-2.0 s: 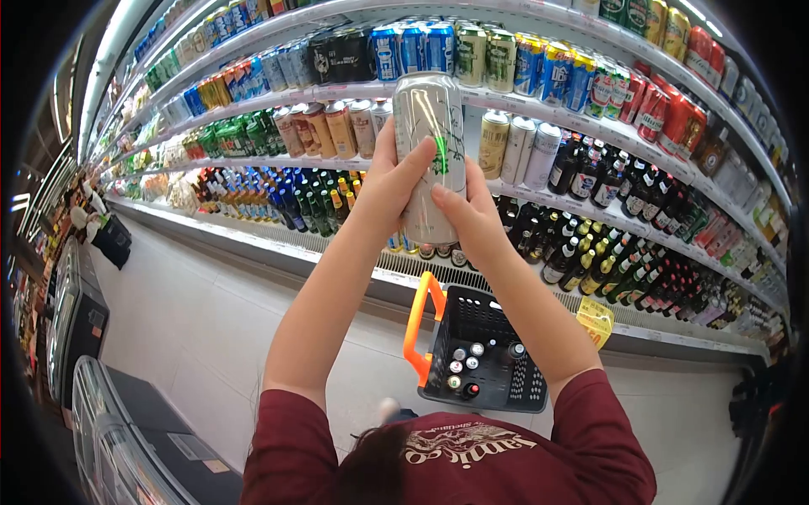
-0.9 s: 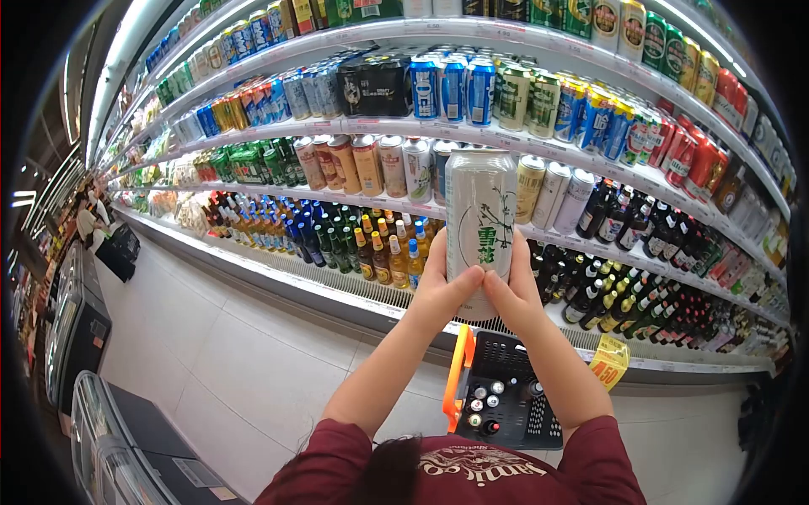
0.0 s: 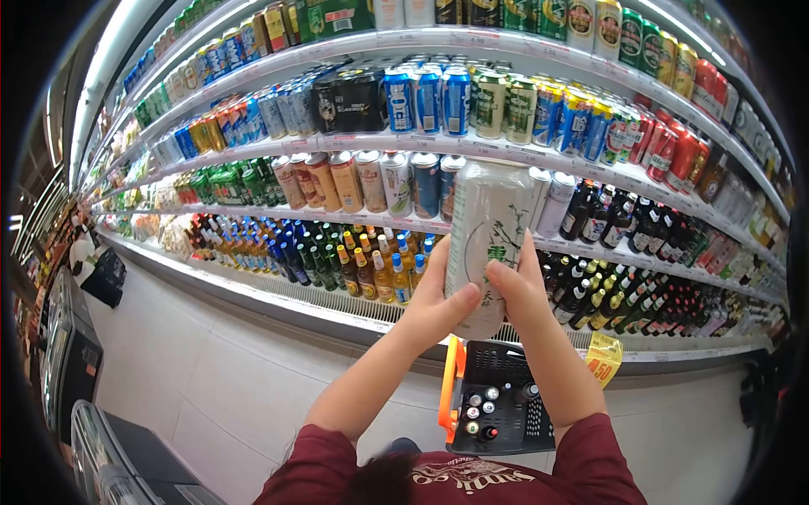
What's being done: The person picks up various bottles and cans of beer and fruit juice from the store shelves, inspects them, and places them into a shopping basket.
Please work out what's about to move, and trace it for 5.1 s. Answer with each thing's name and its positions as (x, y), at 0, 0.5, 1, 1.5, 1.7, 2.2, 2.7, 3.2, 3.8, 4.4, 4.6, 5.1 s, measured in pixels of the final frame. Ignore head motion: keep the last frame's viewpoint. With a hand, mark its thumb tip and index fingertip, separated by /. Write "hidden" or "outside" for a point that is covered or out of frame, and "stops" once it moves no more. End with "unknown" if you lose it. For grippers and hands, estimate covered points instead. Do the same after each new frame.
silver beer can with green lettering: (488, 246) (313, 182) (291, 206) (273, 194) (258, 189) (243, 186) (232, 171) (224, 204) (190, 269) (176, 283) (176, 281) (145, 252)
left hand: (475, 286)/(459, 230) (286, 202)/(319, 173) (265, 223)/(286, 200) (254, 212)/(274, 190) (240, 206)/(260, 183) (219, 200)/(247, 180) (210, 187)/(237, 168) (206, 216)/(229, 201) (175, 282)/(196, 262) (157, 297)/(187, 274) (157, 297)/(188, 273) (131, 264)/(152, 247)
right hand: (481, 264)/(493, 214) (310, 172)/(331, 155) (314, 193)/(301, 186) (272, 185)/(295, 175) (257, 183)/(283, 172) (244, 183)/(265, 171) (236, 162)/(251, 152) (227, 190)/(232, 185) (188, 268)/(201, 255) (168, 287)/(193, 266) (168, 285)/(193, 264) (141, 253)/(159, 240)

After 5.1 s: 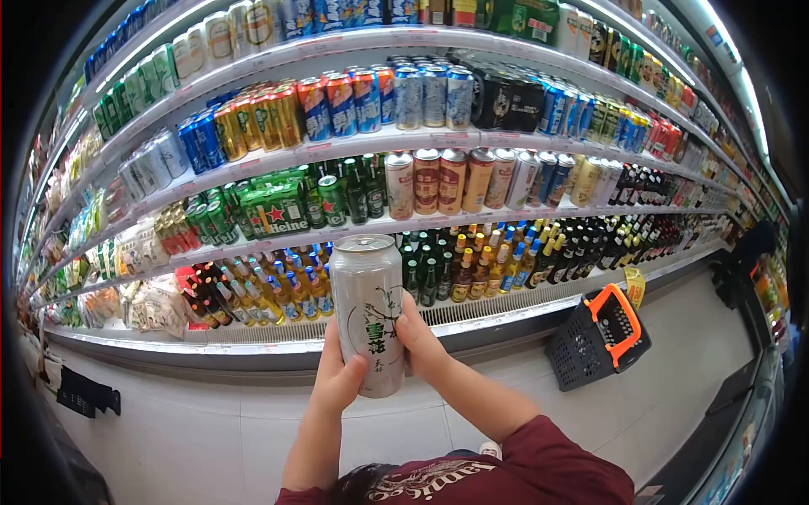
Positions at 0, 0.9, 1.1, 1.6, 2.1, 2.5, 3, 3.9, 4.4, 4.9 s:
silver beer can with green lettering: (369, 314) (157, 222) (142, 225) (122, 235) (116, 232) (115, 223) (128, 212) (126, 198) (118, 221) (122, 214)
silver beer can with green lettering: (157, 169) (157, 169) (157, 169) (157, 169) (159, 162) (153, 166) (134, 201) (138, 185) (145, 165) (151, 165)
left hand: (359, 357)/(351, 301) (142, 238)/(159, 222) (128, 237)/(146, 224) (112, 248)/(128, 235) (106, 245)/(122, 231) (103, 232)/(124, 222) (115, 218)/(135, 208) (111, 208)/(132, 200) (108, 234)/(126, 220) (111, 229)/(128, 215)
right hand: (400, 314)/(379, 279) (152, 214)/(166, 207) (138, 218)/(148, 212) (132, 207)/(145, 200) (153, 177)/(168, 160) (146, 176)/(164, 161) (126, 213)/(149, 191) (135, 195)/(154, 175) (144, 179)/(157, 156) (149, 181)/(166, 159)

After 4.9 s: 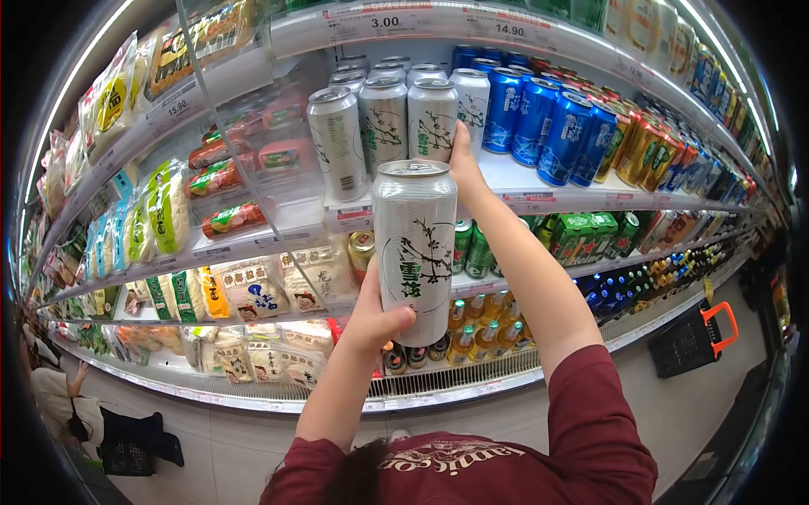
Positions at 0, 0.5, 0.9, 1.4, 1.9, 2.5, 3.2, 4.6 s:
silver beer can with green lettering: (415, 251) (508, 161) (508, 122) (478, 127) (476, 135) stops
blue beer can: (564, 138) (564, 138) (564, 138) (564, 138) (564, 138) (555, 134) (563, 129) (663, 208)
blue beer can: (593, 144) (593, 144) (593, 144) (593, 144) (593, 144) (593, 144) (593, 144) (694, 230)
left hand: (409, 308)/(408, 248) (515, 208)/(478, 153) (513, 182)/(487, 133) (493, 211)/(491, 167) (536, 219)/(536, 190) (573, 168)/(533, 139) (579, 163)/(544, 134) (672, 245)/(654, 201)
right hand: (418, 160)/(456, 123) (532, 156)/(508, 140) (497, 132)/(519, 107) (467, 144)/(491, 118) (559, 197)/(565, 175) (630, 163)/(631, 146) (599, 128)/(605, 103) (728, 200)/(701, 183)

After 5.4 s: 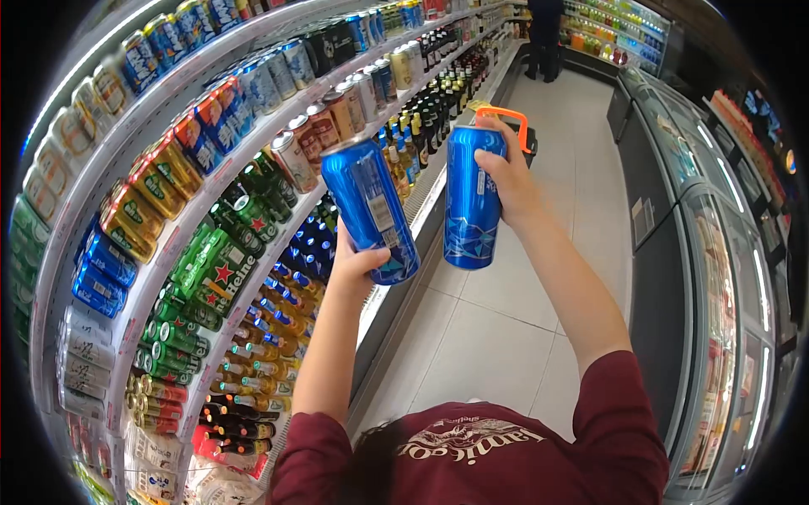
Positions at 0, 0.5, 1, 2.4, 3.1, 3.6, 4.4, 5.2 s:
blue beer can: (370, 212) (503, 132) (556, 79) (528, 48) (511, 83) (499, 142) (494, 166) (498, 171)
blue beer can: (474, 197) (552, 164) (582, 102) (529, 39) (496, 69) (497, 135) (501, 163) (500, 164)
left hand: (383, 250)/(370, 199) (502, 153)/(505, 142) (550, 80)/(557, 91) (529, 44)/(514, 44) (514, 82)/(503, 90) (505, 140)/(499, 149) (496, 167)/(492, 173) (503, 171)/(498, 179)
right hand: (477, 154)/(478, 125) (564, 127)/(552, 124) (588, 79)/(580, 81) (523, 18)/(521, 22) (491, 56)/(486, 64) (501, 132)/(491, 132) (505, 160)/(496, 159) (503, 164)/(501, 159)

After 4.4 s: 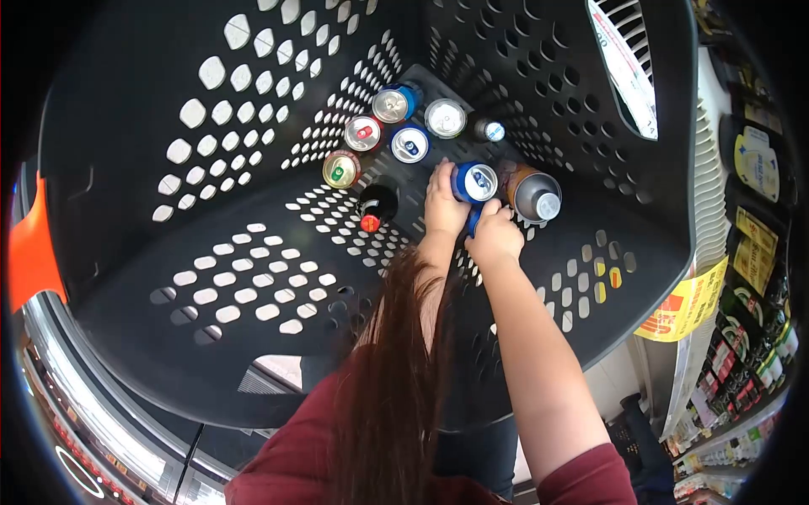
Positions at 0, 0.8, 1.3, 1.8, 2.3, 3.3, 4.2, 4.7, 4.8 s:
blue beer can: (473, 183) (448, 185) (453, 189) stops
brown beer bottle with red cap: (375, 207) (375, 207) (372, 196) (373, 201) (368, 355) hidden hidden hidden hidden
left hand: (471, 193)/(449, 160) (443, 204)/(421, 172) (384, 215)/(369, 192) (377, 217)/(364, 215) (340, 440)/(315, 401) unknown
right hand: (473, 240)/(499, 209) (460, 221)/(495, 231) (471, 227)/(488, 247) (413, 252)/(417, 256) (391, 425)/(410, 349) unknown

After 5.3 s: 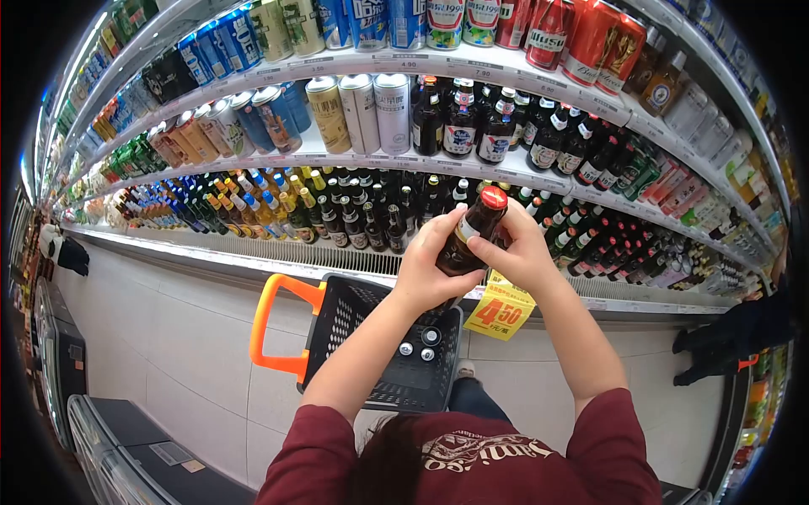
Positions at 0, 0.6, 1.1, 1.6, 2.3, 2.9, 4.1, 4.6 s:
brown beer bottle with red cap: (470, 237) (526, 204) (517, 193) (465, 242) (434, 189) (475, 191) (470, 202) (492, 208)
left hand: (479, 273)/(467, 207) (525, 255)/(494, 190) (525, 242)/(500, 203) (482, 295)/(451, 245) (448, 251)/(423, 204) (482, 224)/(467, 200) (480, 243)/(466, 209) (499, 246)/(484, 215)
right hand: (474, 242)/(478, 215) (529, 192)/(535, 179) (525, 165)/(512, 152) (504, 204)/(474, 193) (503, 103)/(509, 92) (505, 106)/(517, 103) (529, 111)/(530, 103) (520, 102)/(530, 90)

